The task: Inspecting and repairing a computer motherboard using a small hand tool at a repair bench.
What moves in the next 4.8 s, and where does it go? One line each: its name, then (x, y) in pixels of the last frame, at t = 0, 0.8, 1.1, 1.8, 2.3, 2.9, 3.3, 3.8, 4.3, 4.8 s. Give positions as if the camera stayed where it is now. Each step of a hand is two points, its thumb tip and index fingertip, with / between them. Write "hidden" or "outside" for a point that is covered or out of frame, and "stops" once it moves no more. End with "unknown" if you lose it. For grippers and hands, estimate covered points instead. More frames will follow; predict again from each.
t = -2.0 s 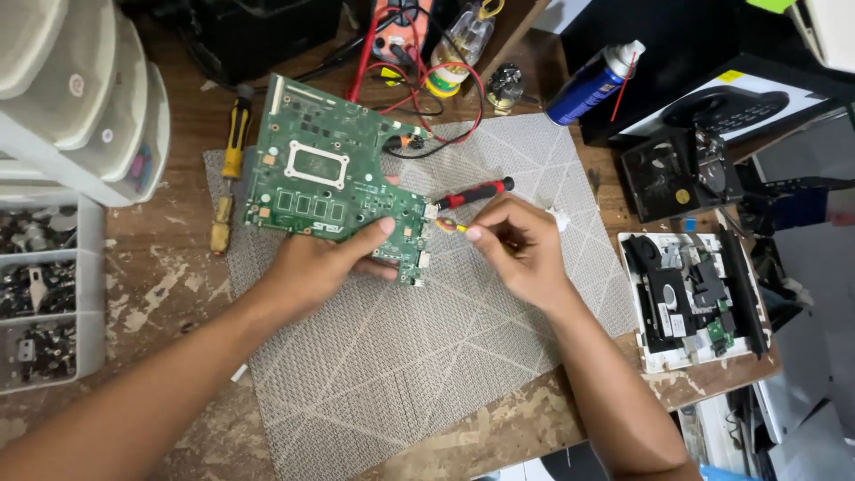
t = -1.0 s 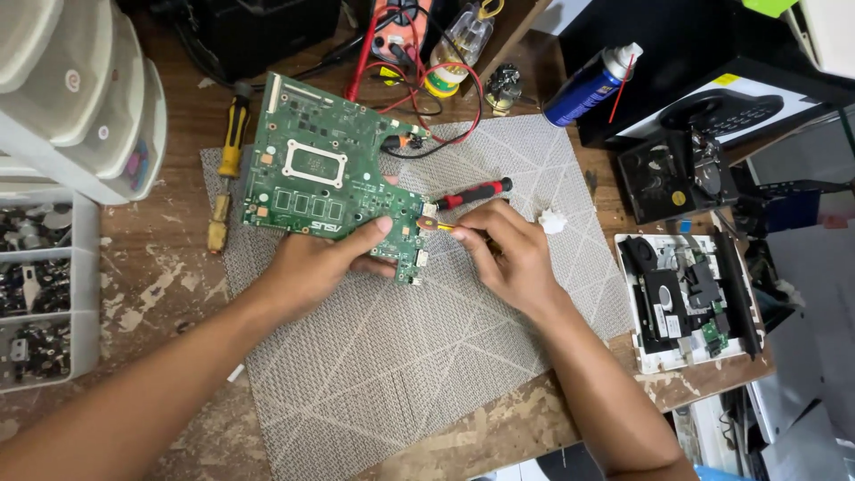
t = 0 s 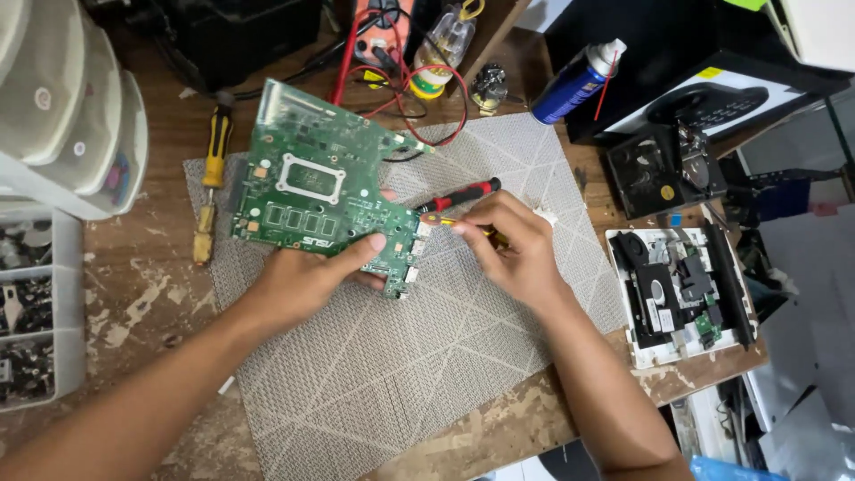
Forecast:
green ASUS motherboard: (327, 195) (329, 196) (340, 204) (366, 224) (363, 217) (355, 208) (377, 228) (307, 187) (310, 182) (320, 183)
small yellow-handled brush: (456, 223) (450, 232) (439, 245) (432, 287) (451, 294) (421, 274) (424, 314) (436, 244) (426, 243) (434, 246)
left hand: (387, 252)/(376, 249) (380, 248)/(369, 213) (376, 240)/(377, 217) (383, 248)/(396, 248) (379, 236)/(391, 216) (375, 240)/(377, 201) (388, 254)/(395, 217) (378, 231)/(366, 184) (377, 246)/(368, 199) (382, 255)/(373, 210)
right hand: (454, 222)/(457, 226) (450, 231)/(454, 237) (437, 244)/(438, 246) (433, 284)/(435, 288) (443, 293)/(448, 292) (423, 270)/(425, 270) (426, 305)/(427, 307) (442, 242)/(434, 235) (436, 244)/(427, 249) (446, 242)/(449, 260)

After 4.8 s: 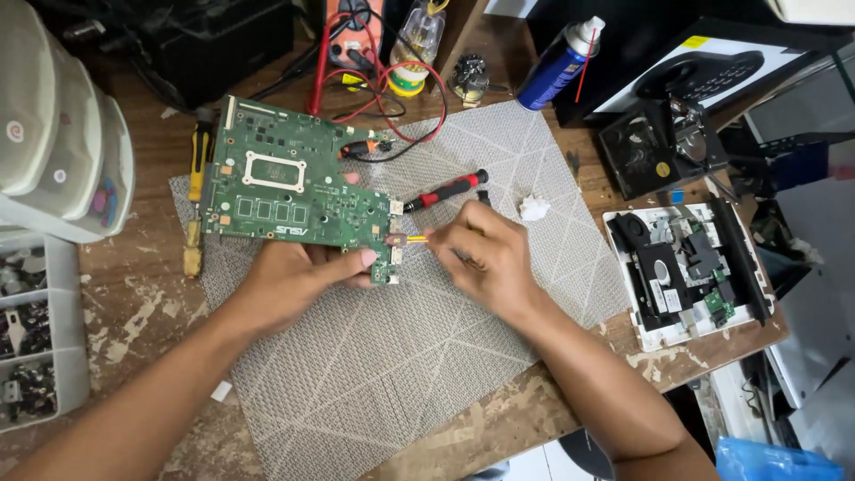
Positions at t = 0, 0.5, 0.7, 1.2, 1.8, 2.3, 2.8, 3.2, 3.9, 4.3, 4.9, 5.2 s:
green ASUS motherboard: (294, 186) (290, 192) (288, 191) (288, 194) (296, 200) (296, 200) (298, 201) (303, 203) (301, 203) (299, 203) (294, 204) (301, 206)
small yellow-handled brush: (421, 239) (440, 222) (446, 222) (417, 243) (452, 206) (430, 230) (426, 236) (425, 239) (422, 236) (421, 236) (432, 228) (422, 233)
left hand: (360, 252)/(353, 208) (365, 253)/(358, 212) (364, 255)/(357, 215) (367, 262)/(362, 223) (372, 278)/(367, 242) (372, 280)/(368, 247) (372, 281)/(368, 250) (369, 287)/(367, 257) (369, 283)/(366, 258) (360, 283)/(358, 258) (370, 288)/(368, 267) (364, 287)/(363, 267)
right hand: (432, 235)/(437, 252) (432, 219)/(435, 219) (433, 220)/(434, 220) (419, 237)/(427, 247) (454, 201)/(456, 215) (426, 225)/(438, 237) (418, 233)/(424, 236) (417, 242)/(424, 243) (415, 235)/(415, 239) (412, 239)/(422, 242) (426, 226)/(427, 229) (420, 229)/(422, 235)

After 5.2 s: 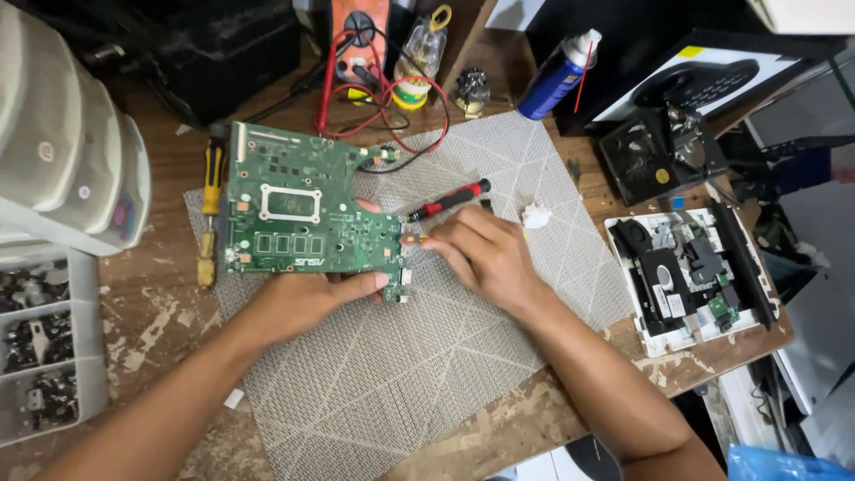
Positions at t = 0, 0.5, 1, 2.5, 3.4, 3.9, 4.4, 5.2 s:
green ASUS motherboard: (310, 216) (306, 218) (311, 215) (308, 212) (294, 208) (296, 212) (299, 212) (289, 217)
small yellow-handled brush: (427, 240) (430, 246) (434, 239) (448, 271) (430, 283) (425, 269) (419, 262) (411, 262)
left hand: (371, 295)/(370, 275) (389, 289)/(389, 236) (372, 278)/(373, 237) (371, 261)/(384, 228) (365, 241)/(350, 214) (374, 251)/(357, 208) (370, 256)/(351, 208) (370, 259)/(357, 201)
right hand: (425, 237)/(427, 242) (434, 238)/(438, 254) (424, 237)/(437, 245) (439, 271)/(431, 277) (412, 279)/(425, 285) (417, 267)/(420, 272) (408, 255)/(401, 257) (390, 256)/(397, 261)

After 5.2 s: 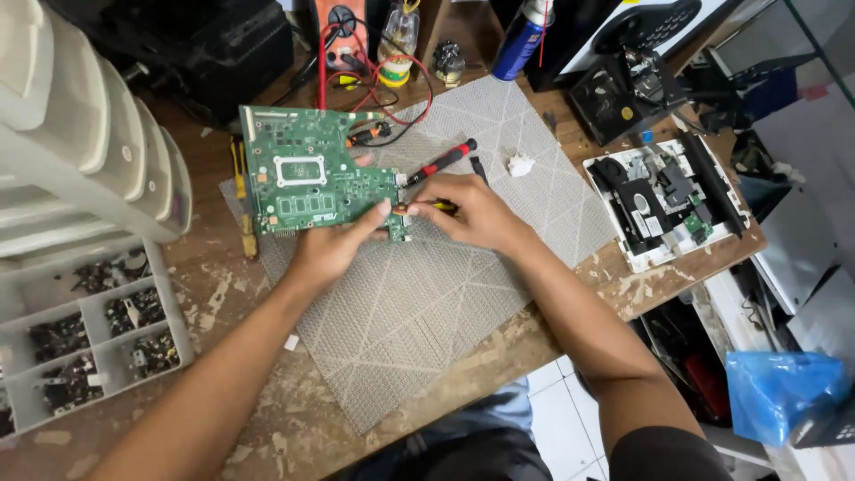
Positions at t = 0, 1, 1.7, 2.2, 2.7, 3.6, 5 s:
green ASUS motherboard: (318, 180) (311, 196) (292, 217) (290, 214) (302, 189) (319, 183) (306, 184)
small yellow-handled brush: (422, 207) (413, 207) (417, 211) (418, 200) (435, 206) (447, 222) (435, 209)
left hand: (389, 206)/(370, 161) (382, 199)/(394, 220) (379, 225)/(388, 227) (388, 221)/(389, 209) (375, 220)/(371, 191) (398, 218)/(389, 161) (395, 224)/(396, 177)
right hand: (404, 204)/(410, 208) (410, 209)/(416, 218) (418, 206)/(424, 219) (415, 200)/(424, 211) (433, 201)/(431, 208) (436, 223)/(434, 226) (426, 208)/(434, 214)

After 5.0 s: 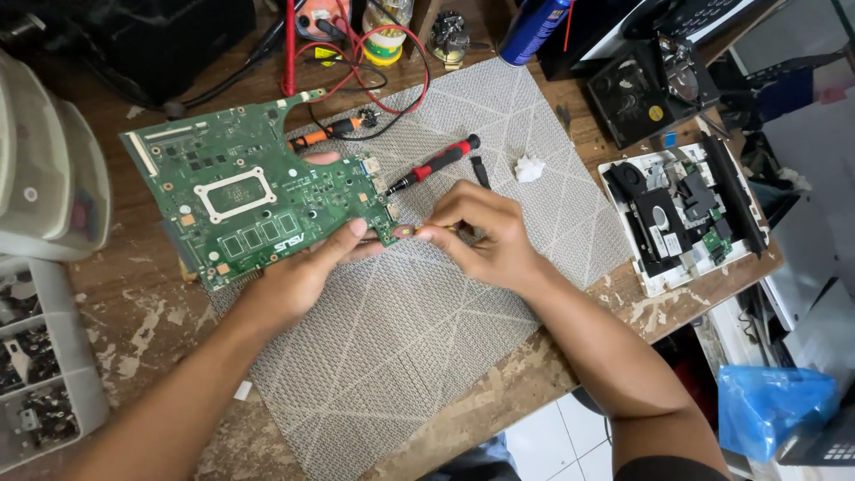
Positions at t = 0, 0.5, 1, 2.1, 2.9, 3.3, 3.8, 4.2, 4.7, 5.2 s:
green ASUS motherboard: (256, 200) (268, 200) (262, 200) (303, 208) (325, 217) (345, 222) (332, 219) (325, 213) (329, 213) (337, 214)
small yellow-handled brush: (425, 230) (417, 242) (441, 224) (433, 228) (407, 247) (395, 249) (407, 243) (396, 240) (418, 222) (409, 209)
left hand: (374, 255)/(377, 191) (378, 258)/(386, 200) (374, 265)/(387, 210) (369, 269)/(377, 211) (385, 275)/(385, 215) (393, 279)/(390, 217) (402, 283)/(392, 218) (392, 262)/(391, 206) (394, 265)/(391, 209) (397, 272)/(393, 214)
right hand: (414, 229)/(424, 236) (405, 241)/(417, 248) (429, 224)/(441, 231) (431, 230)/(427, 235) (409, 250)/(402, 253) (401, 247)/(392, 251) (409, 247)/(409, 244) (402, 240)/(399, 246) (417, 224)/(415, 220) (409, 213)/(413, 219)

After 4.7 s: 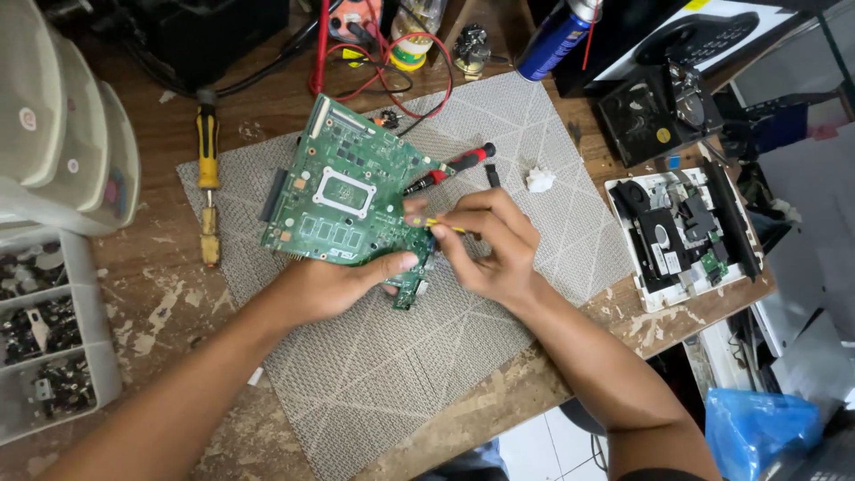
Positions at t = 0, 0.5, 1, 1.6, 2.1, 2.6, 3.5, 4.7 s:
green ASUS motherboard: (354, 208) (360, 210) (356, 218) (371, 232) (381, 234) (385, 235) (376, 231) (385, 246)
small yellow-handled brush: (436, 223) (428, 210) (422, 235) (455, 225) (452, 215) (450, 218) (468, 242) (475, 211)
left hand: (413, 262)/(411, 208) (415, 270)/(412, 214) (408, 271)/(407, 217) (407, 275)/(408, 222) (403, 280)/(406, 227) (400, 280)/(405, 229) (397, 281)/(404, 233) (393, 281)/(405, 235)
right hand: (435, 225)/(433, 222) (428, 214)/(431, 220) (423, 233)/(424, 234) (456, 225)/(458, 227) (452, 212)/(453, 215) (450, 218)/(450, 221) (461, 247)/(467, 247) (471, 212)/(477, 215)

